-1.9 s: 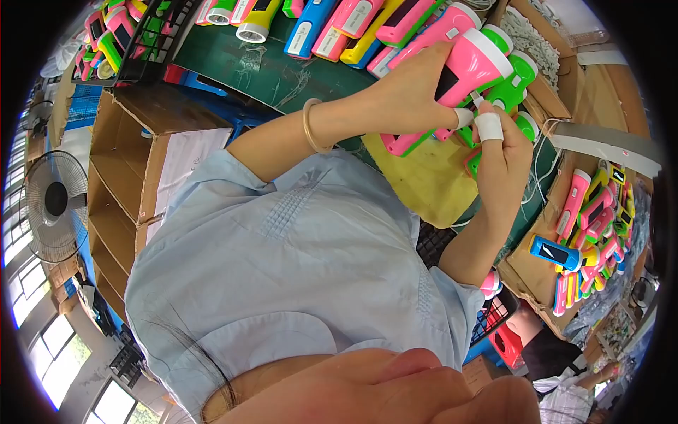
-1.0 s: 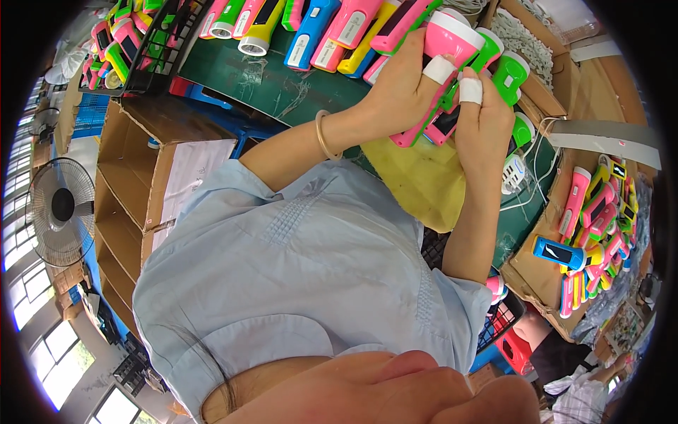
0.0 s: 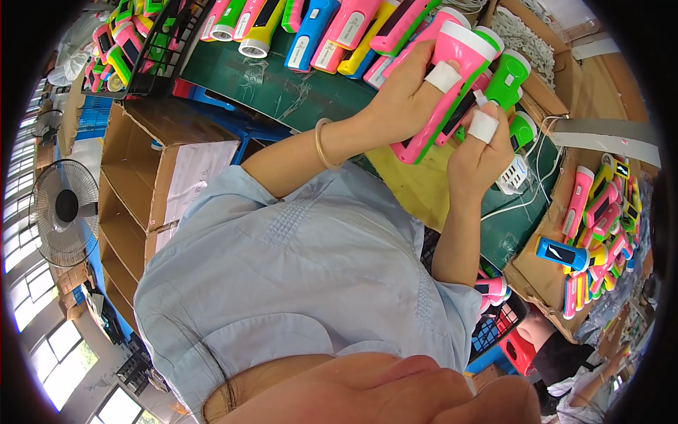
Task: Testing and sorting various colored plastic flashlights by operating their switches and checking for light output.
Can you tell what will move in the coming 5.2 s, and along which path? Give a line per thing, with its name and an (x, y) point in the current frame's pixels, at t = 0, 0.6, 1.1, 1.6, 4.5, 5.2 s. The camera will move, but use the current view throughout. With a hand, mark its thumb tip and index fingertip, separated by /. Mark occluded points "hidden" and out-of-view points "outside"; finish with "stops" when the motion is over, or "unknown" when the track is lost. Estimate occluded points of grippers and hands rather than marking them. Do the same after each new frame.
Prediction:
pink and green flashlight: (445, 90) (444, 82) (476, 110) (497, 123) (519, 148) (474, 122)
white charging cable: (509, 208) (512, 207) (527, 209) (521, 235) (529, 212) (517, 209)
left hand: (458, 74)/(450, 55) (456, 80)/(442, 43) (494, 103)/(487, 82) (516, 81)/(520, 103) unknown
right hand: (483, 105)/(470, 112) (457, 95)/(462, 109) (485, 127)/(483, 130) (506, 178)/(524, 148) (526, 178)/(499, 158) (461, 133)/(459, 119)

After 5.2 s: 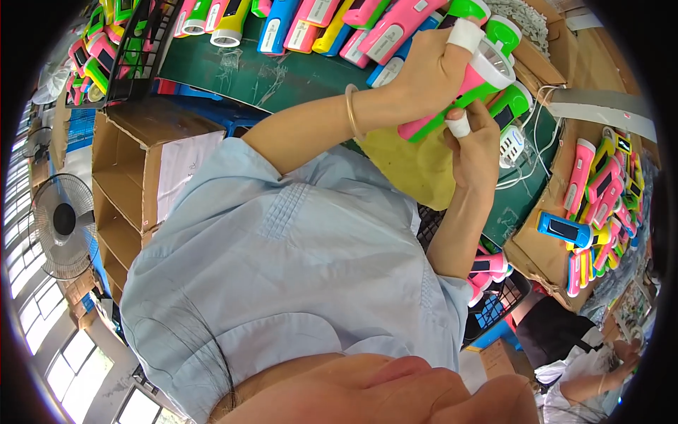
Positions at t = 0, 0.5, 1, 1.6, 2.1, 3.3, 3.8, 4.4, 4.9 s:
pink and green flashlight: (462, 91) (463, 66) (466, 92) (496, 132) (511, 114) (563, 254) stops
white charging cable: (514, 183) (505, 196) (513, 186) (518, 196) (513, 197) (523, 223) (487, 186) (488, 185) (541, 161)
left hand: (467, 37)/(458, 65) outside/(498, 28) (470, 15)/(494, 64) (515, 55)/(527, 88) (522, 62)/(531, 84) (513, 116)/(520, 118) (478, 26)/(482, 24) (504, 69)/(507, 70) unknown
right hand: (448, 104)/(446, 89) (439, 105)/(470, 99) (454, 106)/(450, 91) (495, 144)/(466, 134) (506, 143)/(478, 126) (557, 285)/(561, 279) (559, 242)/(574, 225) (595, 294)/(582, 280) (476, 123)/(491, 94)

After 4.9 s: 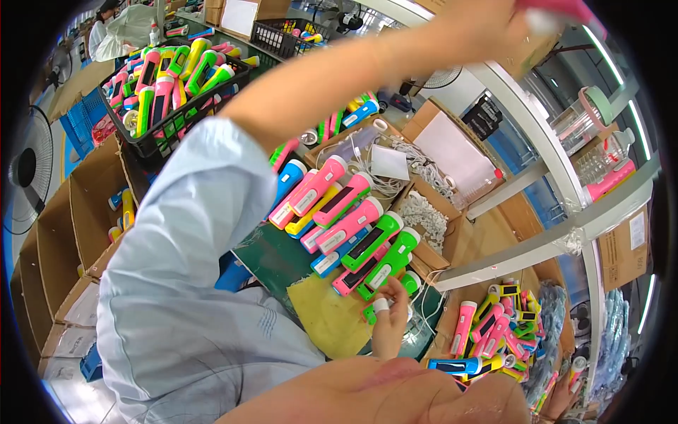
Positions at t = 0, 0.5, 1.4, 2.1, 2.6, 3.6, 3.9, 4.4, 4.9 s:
yellow and blue flashlight: hidden hidden (342, 143) (378, 274) (360, 261) (355, 255) (350, 246) (354, 250) (347, 264)
white charging cable: (422, 316) (410, 330) (405, 322) (378, 343) (388, 344) (358, 274) (337, 295) (379, 337) (394, 338)
right hand: (378, 297)/(390, 279) (380, 312)/(384, 300) (377, 289)/(358, 283) (355, 293)/(365, 291) (356, 312)/(352, 304) (361, 280)/(366, 273) (330, 306)/(337, 287) (325, 282)/(356, 274) (364, 302)/(353, 306)

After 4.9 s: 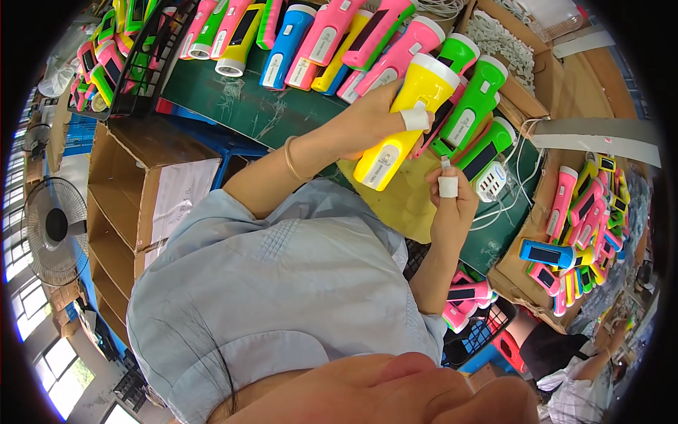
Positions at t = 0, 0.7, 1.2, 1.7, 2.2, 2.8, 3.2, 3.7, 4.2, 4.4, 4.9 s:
yellow and blue flashlight: (406, 123) (410, 124) (414, 122) (387, 92) (405, 104) (579, 223) (593, 233) stops
pink and green flashlight: hidden hidden hidden hidden hidden hidden hidden outside (523, 274) (439, 131) (403, 184)
white charging cable: (485, 224) (493, 217) (489, 216) (484, 225) (471, 219) (473, 229) (477, 226) (502, 220) (479, 225) (469, 227) (477, 220)
left hand: (434, 121)/(430, 109) (418, 156)/(409, 100) (418, 150)/(408, 93) (404, 68)/(412, 74) (386, 49)/(411, 60) outside outside outside (420, 102)/(449, 59) (430, 98)/(456, 96) (395, 212)/(434, 153)
right hand: (443, 169)/(430, 174) (432, 144)/(427, 153) (428, 137)/(426, 146) (445, 172)/(434, 147) (389, 149)/(421, 127) (580, 226)/(579, 219) (579, 228)/(577, 218) (463, 183)/(442, 174) (476, 185)/(468, 155) (415, 169)/(411, 153) (425, 177)/(424, 167)

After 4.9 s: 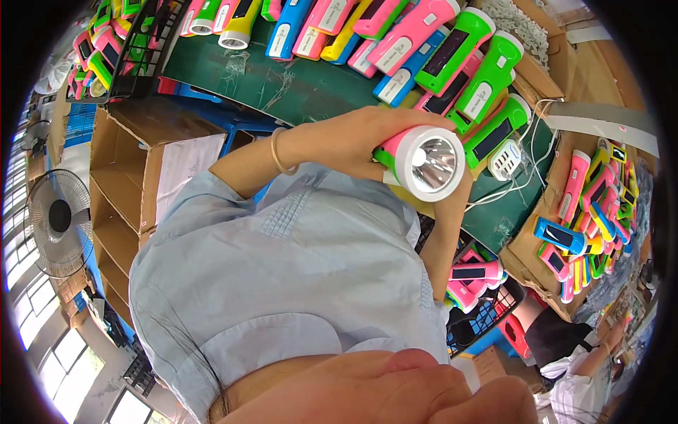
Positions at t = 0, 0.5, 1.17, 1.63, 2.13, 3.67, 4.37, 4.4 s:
pink and green flashlight: (415, 159) (423, 115) (380, 54) (400, 85) (439, 113) (419, 99) (430, 111) (429, 106)
white charging cable: (489, 199) (486, 207) (509, 200) (452, 213) (488, 204) (494, 196) stops
left hand: (407, 188)/(449, 128) (443, 81)/(448, 104) (445, 32)/outside (453, 63)/(452, 56) (402, 19)/(456, 50) (433, 130)/(418, 76) (447, 46)/(442, 78) (442, 45)/(437, 74)
right hand: (436, 153)/(435, 142) (433, 153)/(428, 149) (469, 136)/(467, 125) (445, 124)/(441, 109) (376, 194)/(375, 175) (437, 111)/(442, 122) (424, 122)/(414, 111) (425, 120)/(415, 110)

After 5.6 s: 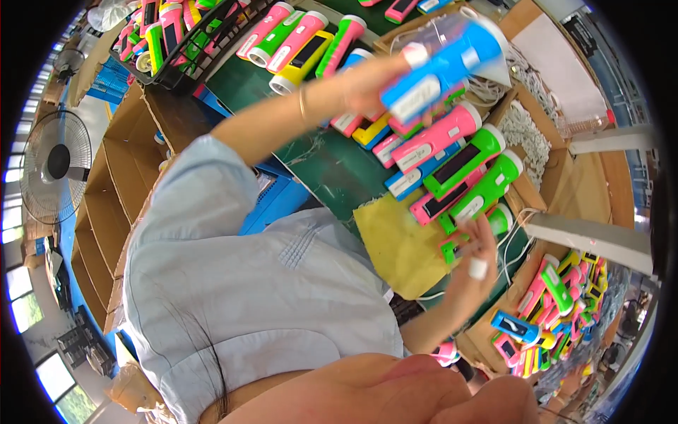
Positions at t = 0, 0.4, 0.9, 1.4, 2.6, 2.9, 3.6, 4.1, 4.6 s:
blue and pink flashlight: (445, 70) (488, 225) (439, 216) (448, 205) (425, 224) (411, 239) (420, 205) (465, 151) (458, 162)
white charging cable: (432, 296) (478, 289) (468, 288) (465, 292) (437, 296) (433, 298) (432, 297) (431, 294) (423, 300)
left hand: (419, 48)/(442, 75) (425, 213)/(443, 197) (457, 173)/(464, 211) (439, 233)/(460, 197) (445, 237)/(446, 211) (419, 260)/(434, 222) (454, 201)/(446, 202) (484, 155)/(469, 121) (479, 132)/(486, 145)
right hand: (488, 252)/(483, 218) (463, 238)/(472, 232) (425, 249)/(420, 225) (428, 248)/(424, 233) (488, 230)/(480, 211) (454, 206)/(450, 201) (474, 226)/(474, 215) (476, 238)/(477, 227) (463, 195)/(472, 190)

